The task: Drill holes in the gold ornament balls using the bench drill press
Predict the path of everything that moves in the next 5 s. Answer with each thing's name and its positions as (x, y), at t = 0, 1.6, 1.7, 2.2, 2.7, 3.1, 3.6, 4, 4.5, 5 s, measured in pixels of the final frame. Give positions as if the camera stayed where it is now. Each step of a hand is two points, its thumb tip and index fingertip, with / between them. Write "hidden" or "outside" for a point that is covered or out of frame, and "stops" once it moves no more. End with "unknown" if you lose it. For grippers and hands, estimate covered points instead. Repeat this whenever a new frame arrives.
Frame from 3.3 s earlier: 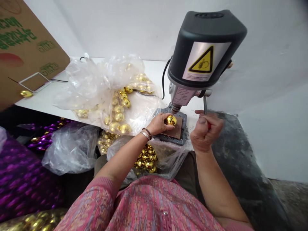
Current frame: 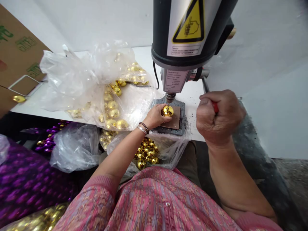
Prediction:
drill press feed lever with red knob: (210, 98) (216, 74) (214, 74) (212, 76) (213, 79) (214, 80) (213, 80) (213, 78) (225, 72) (224, 72)
clear plastic bag of gold balls: (94, 83) (97, 89) (95, 87) (86, 71) (98, 83) stops
gold ornament ball: hidden hidden hidden hidden (134, 116) (138, 114) (143, 115) (148, 112) (163, 112) (167, 111)
left hand: (169, 118)/(168, 108) (88, 111)/(79, 113) unknown
right hand: (204, 102)/(199, 101) (234, 56)/(217, 72) (231, 59)/(216, 72) (232, 65)/(215, 83) unknown

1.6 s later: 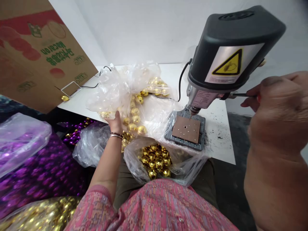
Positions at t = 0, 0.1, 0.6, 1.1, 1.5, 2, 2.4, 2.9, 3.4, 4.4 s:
drill press feed lever with red knob: (248, 96) (246, 95) (244, 98) (245, 99) (246, 101) (245, 100) (246, 99) (259, 96) (259, 96) (238, 116)
clear plastic bag of gold balls: (126, 96) (125, 94) (122, 82) (129, 92) stops
gold ornament ball: hidden hidden hidden (155, 123) (157, 122) (162, 124) (170, 122) (183, 123) (186, 123) (188, 124)
right hand: (269, 83)/(249, 94) (265, 85)/(248, 94) (267, 91)/(247, 103) unknown

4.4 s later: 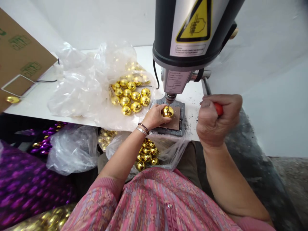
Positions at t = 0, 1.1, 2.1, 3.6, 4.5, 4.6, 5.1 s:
drill press feed lever with red knob: (211, 99) (220, 75) (220, 76) (214, 97) (214, 83) (219, 73) (220, 75)
gold ornament ball: (168, 112) (159, 125) hidden hidden hidden hidden hidden
gold ornament ball: (136, 107) (136, 107) (155, 112) (168, 112) (168, 112) (167, 113) (150, 148)
left hand: (169, 119)/(168, 110) (162, 133)/(163, 117) (158, 113)/(158, 111) (170, 119)/(169, 108) (170, 118)/(169, 111) (169, 119)/(168, 111) (131, 108)/(131, 105)
right hand: (207, 103)/(202, 102) (244, 49)/(227, 71) (244, 49)/(233, 72) (210, 98)/(207, 101) (225, 82)/(213, 89) (247, 51)/(223, 73) (249, 48)/(224, 71)

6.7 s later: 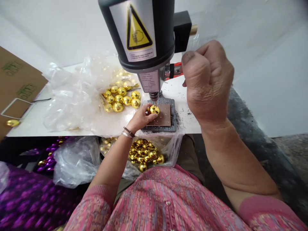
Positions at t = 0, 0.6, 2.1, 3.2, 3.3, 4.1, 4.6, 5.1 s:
drill press feed lever with red knob: (185, 72) (181, 74) (182, 68) (180, 72) (181, 72) (180, 73) (185, 93) (182, 96)
gold ornament ball: (154, 111) (158, 111) (148, 133) hidden hidden hidden hidden hidden
gold ornament ball: (136, 103) (136, 103) (136, 103) (145, 112) (148, 112) (158, 111) stops
left hand: (157, 115)/(155, 106) (161, 117)/(158, 104) (148, 132)/(149, 119) (146, 113)/(146, 108) (151, 113)/(150, 108) (162, 117)/(160, 104) stops
right hand: (188, 51)/(193, 71) (183, 68)/(187, 80) (199, 34)/(191, 63) (192, 50)/(190, 71) (192, 48)/(189, 70) (185, 60)/(188, 76) (180, 96)/(178, 98) (177, 105)/(176, 102)

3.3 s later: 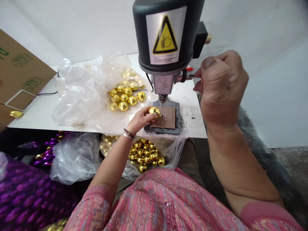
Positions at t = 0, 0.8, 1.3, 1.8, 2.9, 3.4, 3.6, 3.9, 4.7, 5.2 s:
drill press feed lever with red knob: (196, 76) (196, 77) (196, 96) (191, 99) (197, 78) (194, 78) (195, 79) (198, 78) (197, 80) (198, 91)
gold ornament ball: (154, 113) (163, 113) (164, 112) (164, 112) hidden hidden hidden hidden hidden hidden
gold ornament ball: (123, 106) (123, 106) (123, 106) (123, 106) (126, 105) (132, 105) (139, 109) (156, 113) (163, 112) (164, 112)
left hand: (157, 114)/(156, 109) (167, 118)/(165, 106) (167, 118)/(165, 106) (166, 118)/(165, 107) (128, 108)/(124, 103) (136, 106)/(133, 100) (140, 108)/(140, 106) (159, 115)/(157, 107) (167, 118)/(165, 108) (167, 118)/(165, 107)
right hand: (211, 55)/(204, 76) (204, 66)/(202, 80) (191, 99)/(189, 101) (186, 108)/(185, 105) (208, 64)/(202, 76) (204, 69)/(201, 81) (205, 68)/(202, 81) (206, 63)/(201, 80) (199, 74)/(200, 85) (193, 95)/(192, 98)

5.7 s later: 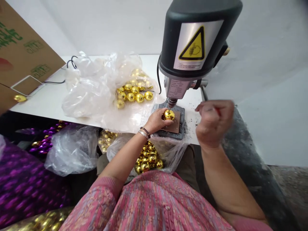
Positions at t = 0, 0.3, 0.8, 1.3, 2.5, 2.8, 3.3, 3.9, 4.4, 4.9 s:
drill press feed lever with red knob: (207, 101) (215, 84) (214, 85) (214, 85) (212, 85) (209, 100) (205, 103) (213, 87) stops
gold ornament ball: (169, 116) (162, 121) hidden hidden hidden hidden hidden hidden hidden hidden
gold ornament ball: (140, 98) (140, 98) (140, 97) (145, 103) (168, 115) (169, 115) (169, 115) (160, 126) hidden hidden
gold ornament ball: (149, 96) (149, 96) (149, 96) (149, 96) (149, 96) (149, 96) (149, 96) (149, 96) (148, 95) (149, 104)
left hand: (172, 121)/(170, 112) (167, 127)/(167, 117) (139, 98)/(139, 90) (147, 104)/(147, 104) (170, 121)/(169, 110) (170, 122)/(170, 111) (170, 122)/(170, 110) (163, 132)/(164, 122) (147, 100)/(149, 92) (151, 107)/(152, 102)
right hand: (207, 104)/(203, 104) (231, 62)/(223, 80) (225, 73)/(216, 85) (230, 75)/(220, 87) (227, 77)/(216, 89) (205, 103)/(203, 106) (199, 112)/(196, 109) (226, 72)/(217, 87) (221, 80)/(211, 91) (222, 81)/(213, 91)

